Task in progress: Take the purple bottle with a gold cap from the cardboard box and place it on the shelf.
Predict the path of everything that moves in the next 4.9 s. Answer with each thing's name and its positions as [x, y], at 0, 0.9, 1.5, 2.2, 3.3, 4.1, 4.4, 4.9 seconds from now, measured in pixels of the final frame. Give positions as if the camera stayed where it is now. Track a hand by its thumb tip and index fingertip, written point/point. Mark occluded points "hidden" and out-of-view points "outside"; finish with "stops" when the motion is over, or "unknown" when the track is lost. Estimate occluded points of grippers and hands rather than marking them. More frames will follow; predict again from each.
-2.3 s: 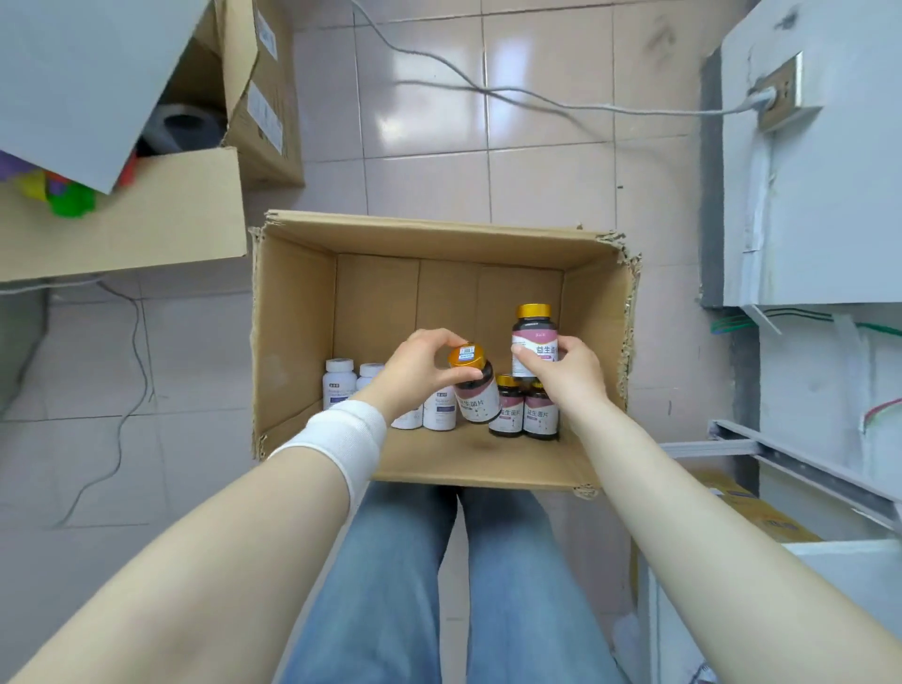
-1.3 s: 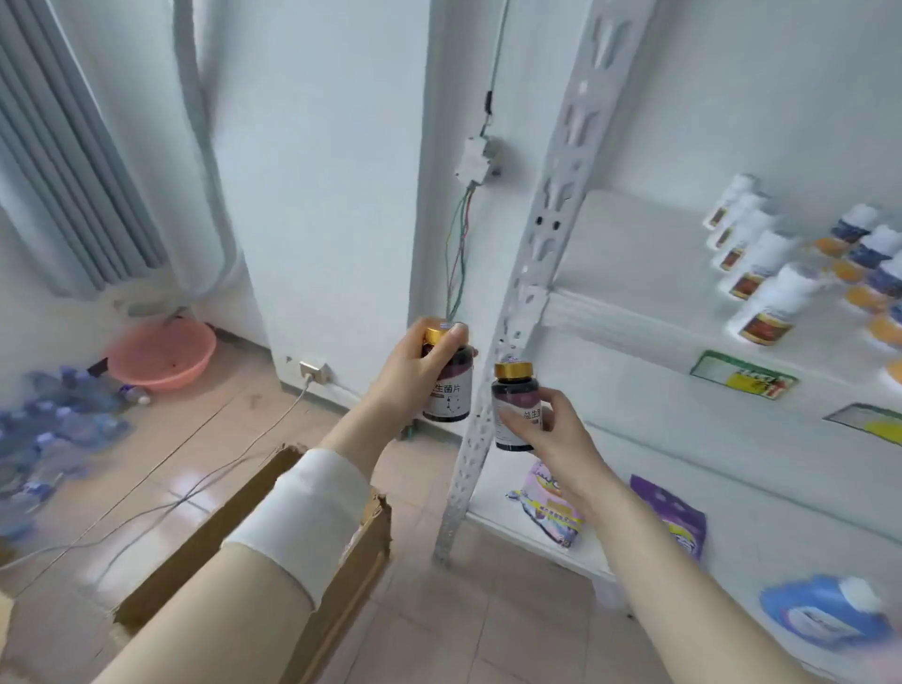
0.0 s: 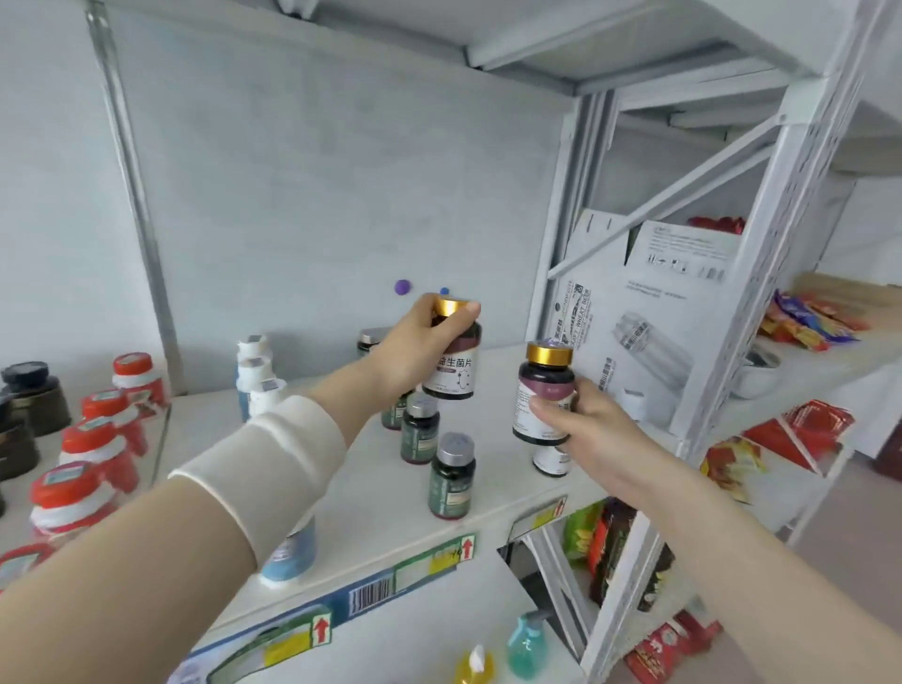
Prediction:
purple bottle with gold cap: [451, 350] [474, 328] [444, 340] [442, 340] hidden hidden hidden hidden
purple bottle with gold cap: [544, 394] [509, 351] [464, 364] [460, 362] hidden hidden hidden hidden
left hand: [475, 301]/[467, 310] [482, 318]/[472, 319] [452, 329]/[440, 325] [454, 332]/[434, 322] outside unknown
right hand: [522, 398]/[526, 372] [502, 361]/[507, 341] [459, 372]/[460, 351] [455, 371]/[457, 348] outside unknown

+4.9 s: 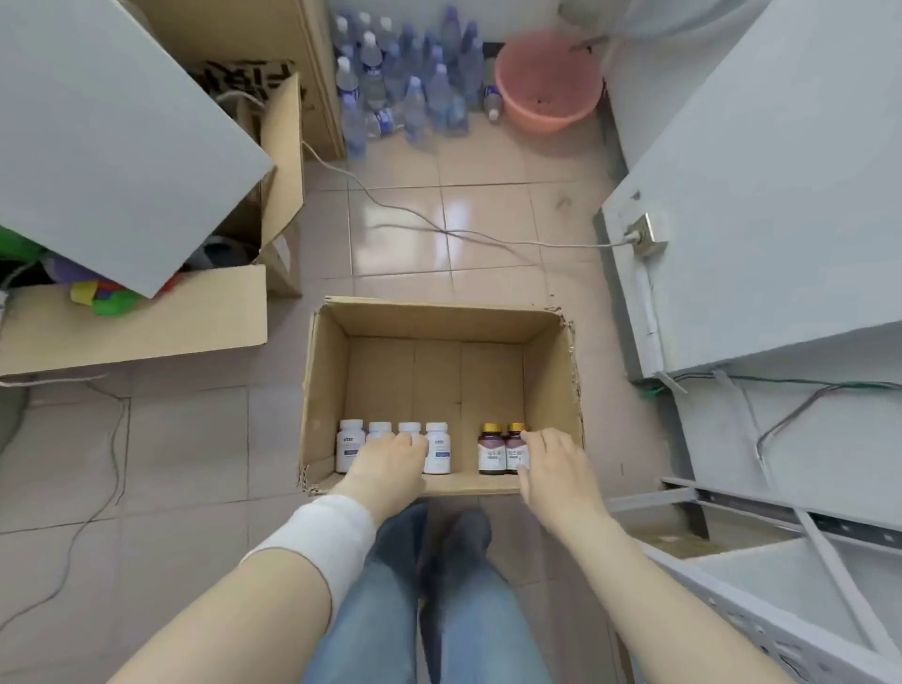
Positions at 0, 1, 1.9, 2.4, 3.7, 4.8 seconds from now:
purple bottle with gold cap: [492, 450] [480, 451] [495, 394] hidden hidden hidden
purple bottle with gold cap: [517, 448] [506, 449] [558, 470] hidden hidden hidden
left hand: [419, 465]/[421, 440] [487, 432]/[466, 422] [519, 361]/[512, 355] unknown
right hand: [521, 454]/[520, 427] [501, 451]/[520, 435] [540, 462]/[560, 452] unknown

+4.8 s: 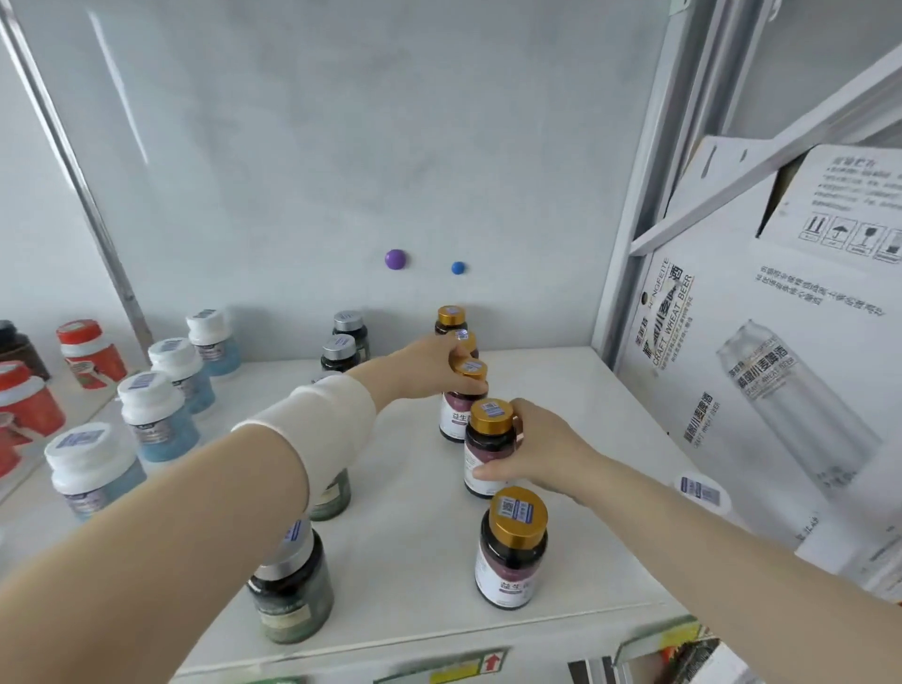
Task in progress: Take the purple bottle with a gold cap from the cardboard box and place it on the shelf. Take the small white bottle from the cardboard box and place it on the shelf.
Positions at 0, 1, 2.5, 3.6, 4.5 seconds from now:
left hand: [489, 386]/[470, 371] [413, 341]/[399, 322] unknown
right hand: [469, 467]/[487, 422] [473, 398]/[487, 395] unknown

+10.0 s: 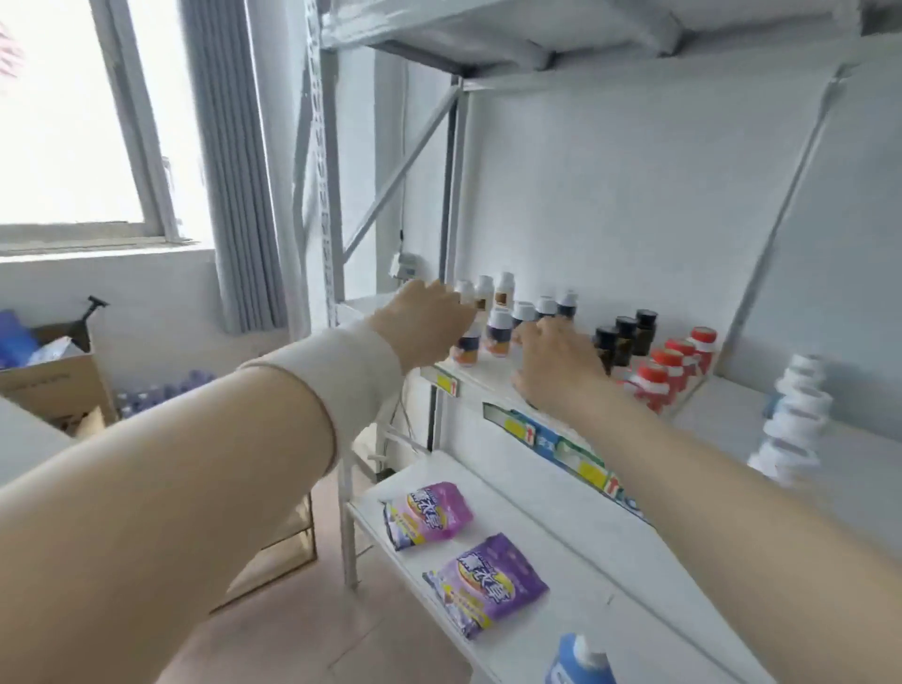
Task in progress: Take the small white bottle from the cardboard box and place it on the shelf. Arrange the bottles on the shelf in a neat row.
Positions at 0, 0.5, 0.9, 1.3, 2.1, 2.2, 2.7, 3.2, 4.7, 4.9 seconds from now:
small white bottle: hidden hidden hidden [144, 456] [167, 548] [172, 544] [185, 520] [186, 404] [510, 276] [606, 285]
small white bottle: hidden hidden hidden [159, 451] [185, 528] [192, 524] [210, 504] [218, 401] [493, 285] [601, 302]
left hand: [445, 326]/[464, 301] [187, 374]/[199, 358] [159, 400]/[161, 392] [151, 436]/[151, 434] [165, 528]/[163, 528] [175, 526]/[165, 529] [191, 498]/[186, 509] [191, 388]/[193, 401] [519, 245]/[528, 261] [619, 251]/[629, 266]
right hand: [519, 359]/[524, 326] [262, 373]/[263, 357] [232, 383]/[238, 375] [208, 428]/[213, 423] [174, 529]/[194, 530] [181, 525]/[200, 527] [201, 507]/[218, 508] [214, 410]/[230, 413] [533, 310]/[564, 305] [632, 330]/[666, 321]

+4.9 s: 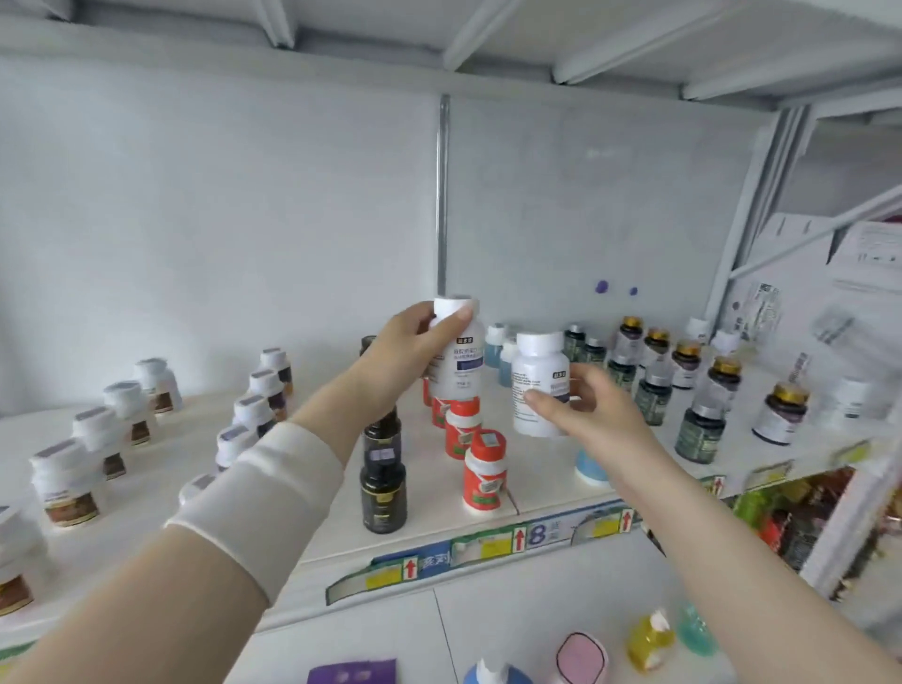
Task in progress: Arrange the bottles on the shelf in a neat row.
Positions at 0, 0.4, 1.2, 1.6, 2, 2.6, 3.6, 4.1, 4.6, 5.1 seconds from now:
small white bottle: [455, 348] [646, 327] [766, 315] [752, 345] [751, 359] [753, 359] stops
small white bottle: [540, 384] [721, 362] [832, 334] [813, 356] [800, 367] [789, 373] stops
left hand: [467, 306]/[474, 319] [661, 299]/[656, 308] [794, 292]/[763, 298] [770, 333]/[749, 326] [768, 350]/[746, 346] [765, 354]/[744, 341] [767, 356]/[742, 342] [737, 332]/[721, 318] [701, 353]/[687, 335] [706, 355]/[676, 338]
right hand: [526, 389]/[545, 365] [698, 367]/[712, 349] [809, 341]/[810, 329] [794, 368]/[790, 349] [782, 384]/[782, 361] [783, 394]/[776, 371] [787, 392]/[779, 370] [787, 329]/[771, 313] [755, 355]/[735, 332] [735, 387]/[715, 363]

